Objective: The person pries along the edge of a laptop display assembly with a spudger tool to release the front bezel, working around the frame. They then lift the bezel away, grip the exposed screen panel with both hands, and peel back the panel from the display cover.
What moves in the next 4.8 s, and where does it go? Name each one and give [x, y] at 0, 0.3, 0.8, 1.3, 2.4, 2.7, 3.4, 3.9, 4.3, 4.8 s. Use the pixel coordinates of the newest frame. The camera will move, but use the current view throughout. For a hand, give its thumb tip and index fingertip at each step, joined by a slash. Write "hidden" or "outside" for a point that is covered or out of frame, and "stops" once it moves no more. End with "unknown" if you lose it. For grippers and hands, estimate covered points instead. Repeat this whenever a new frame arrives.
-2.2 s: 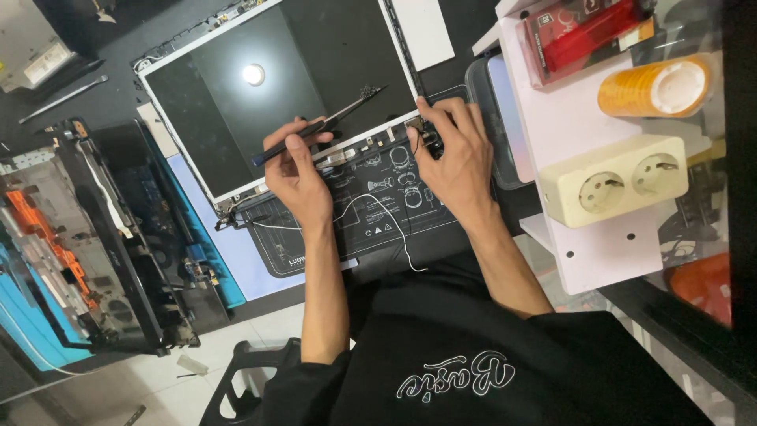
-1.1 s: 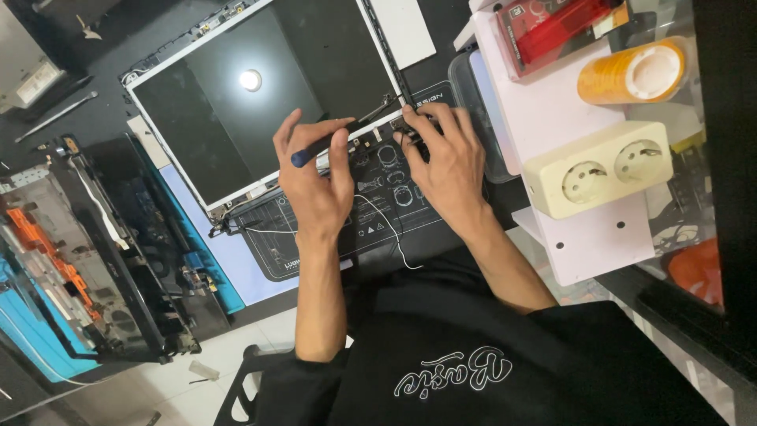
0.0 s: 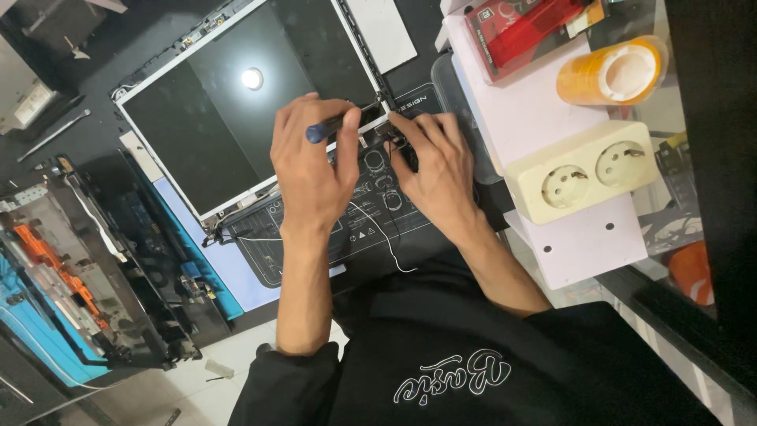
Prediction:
blue-capped screwdriver: [338, 124] [302, 97] [377, 160] [372, 160] [375, 179] [377, 179] [378, 176] [325, 161] [331, 88] [373, 77]
left hand: [352, 110]/[343, 110] [320, 98]/[323, 101] [366, 172]/[374, 133] [366, 174]/[374, 131] [379, 171]/[379, 150] [381, 166]/[381, 147] [387, 166]/[385, 147] [315, 160]/[323, 154] [338, 83]/[335, 86] [383, 74]/[366, 73]
right hand: [392, 147]/[393, 113] [388, 148]/[392, 116] [397, 157]/[389, 117] [393, 156]/[390, 122] [413, 144]/[410, 129] [394, 128]/[400, 114] [395, 123]/[399, 117] [408, 141]/[390, 121] [407, 153]/[385, 125] [407, 153]/[387, 125]

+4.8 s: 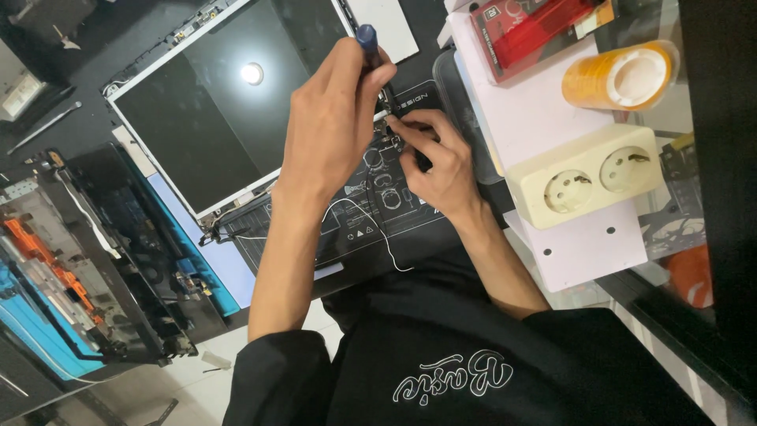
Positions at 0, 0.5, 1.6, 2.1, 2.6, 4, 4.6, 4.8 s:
blue-capped screwdriver: [376, 69] [372, 180] [409, 168] [380, 173] [380, 176] [365, 146] [408, 183] [398, 179]
left hand: [388, 65]/[369, 64] [381, 182]/[374, 163] [400, 184]/[410, 164] [390, 175]/[379, 164] [389, 183]/[383, 168] [382, 143]/[371, 133] [400, 199]/[416, 176] [391, 192]/[402, 166]

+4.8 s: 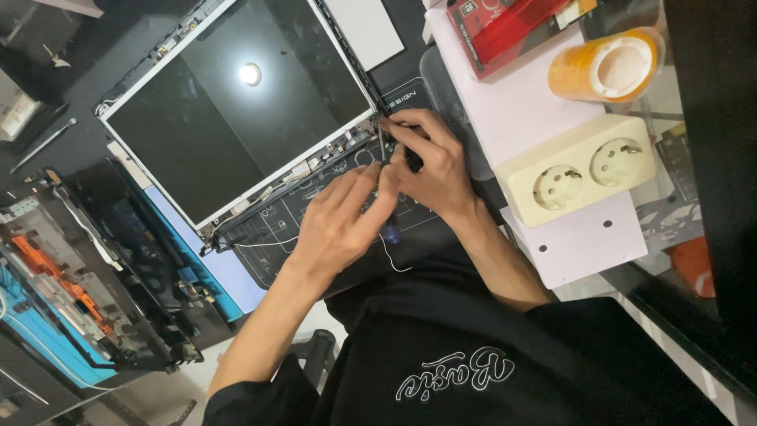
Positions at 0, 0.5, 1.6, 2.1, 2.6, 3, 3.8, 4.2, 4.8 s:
blue-capped screwdriver: [387, 183] [337, 141] [226, 40] [219, 105] [223, 180] [231, 194] [281, 192] [201, 219] [175, 238]
laptop display assembly: [240, 114] [238, 115] [239, 115] [235, 119] [234, 126] [233, 123] [229, 126] [221, 134] [218, 123]
left hand: [381, 196]/[389, 170] [353, 135]/[343, 128] [216, 20]/[237, 36] [196, 96]/[217, 97] [202, 187]/[217, 178] [209, 203]/[220, 193] [275, 190]/[279, 181] [214, 223]/[200, 205] [201, 237]/[185, 225]
right hand: [399, 149]/[385, 118] [398, 145]/[381, 112] [381, 147]/[377, 103] [381, 151]/[370, 101] [392, 152]/[380, 119] [400, 145]/[382, 113] [395, 145]/[372, 122] [394, 146]/[372, 130] [376, 153]/[368, 134]

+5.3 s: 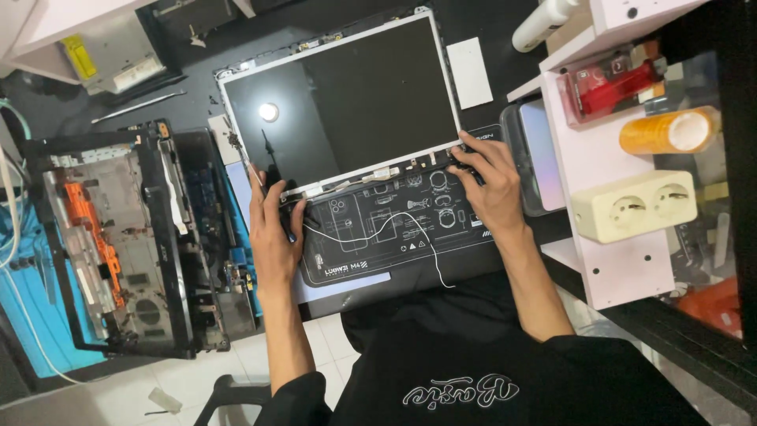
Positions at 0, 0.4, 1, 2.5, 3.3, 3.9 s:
blue-capped screwdriver: [260, 185] [262, 184] [345, 125] [379, 160] [409, 136] [416, 139]
left hand: [301, 201]/[281, 181] [294, 195]/[275, 173] [332, 123]/[342, 123] [367, 151]/[377, 154] [416, 134]/[408, 136] [427, 137]/[410, 134]
right hand: [453, 168]/[457, 151] [452, 167]/[456, 151] [456, 169]/[462, 151] [466, 158]/[469, 156] [479, 149]/[483, 147] [471, 149]/[477, 144]

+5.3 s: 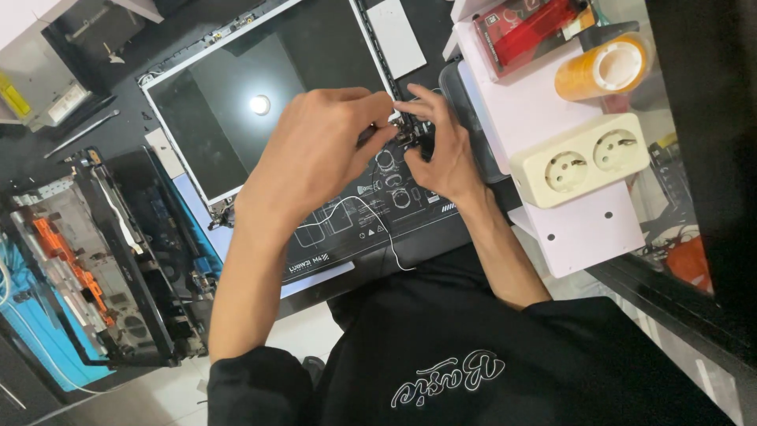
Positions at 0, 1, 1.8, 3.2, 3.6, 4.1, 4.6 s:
blue-capped screwdriver: [376, 125] hidden hidden hidden hidden [397, 126] hidden
left hand: [392, 131]/[378, 121] [396, 131]/[400, 117] [398, 122]/[399, 115] [373, 126]/[370, 111] [363, 124]/[358, 118] [356, 126]/[351, 124] [378, 127]/[378, 118]
right hand: [414, 146]/[415, 86] [399, 137]/[419, 94] [403, 139]/[420, 91] [424, 140]/[418, 85] [426, 139]/[419, 84] [421, 134]/[415, 91] [414, 130]/[423, 94]

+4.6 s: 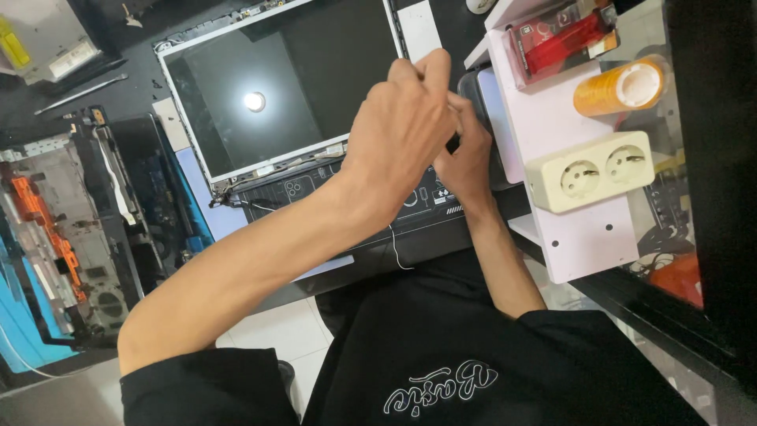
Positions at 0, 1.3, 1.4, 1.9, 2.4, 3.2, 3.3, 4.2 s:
blue-capped screwdriver: hidden [342, 156] [345, 160] [345, 156] [301, 158] [183, 194] [179, 196] [32, 97]
left hand: [399, 117]/[401, 108] [325, 179]/[330, 177] [328, 182]/[331, 178] [327, 181]/[327, 176] [293, 186]/[290, 181] [190, 217]/[204, 200] [186, 219]/[207, 208] outside/[8, 92]
right hand: [426, 129]/[439, 96] [432, 146]/[419, 102] [437, 150]/[421, 104] [391, 118]/[386, 103] [336, 108]/[329, 85] [294, 141]/[274, 94] [298, 143]/[279, 96] [293, 129]/[292, 99]

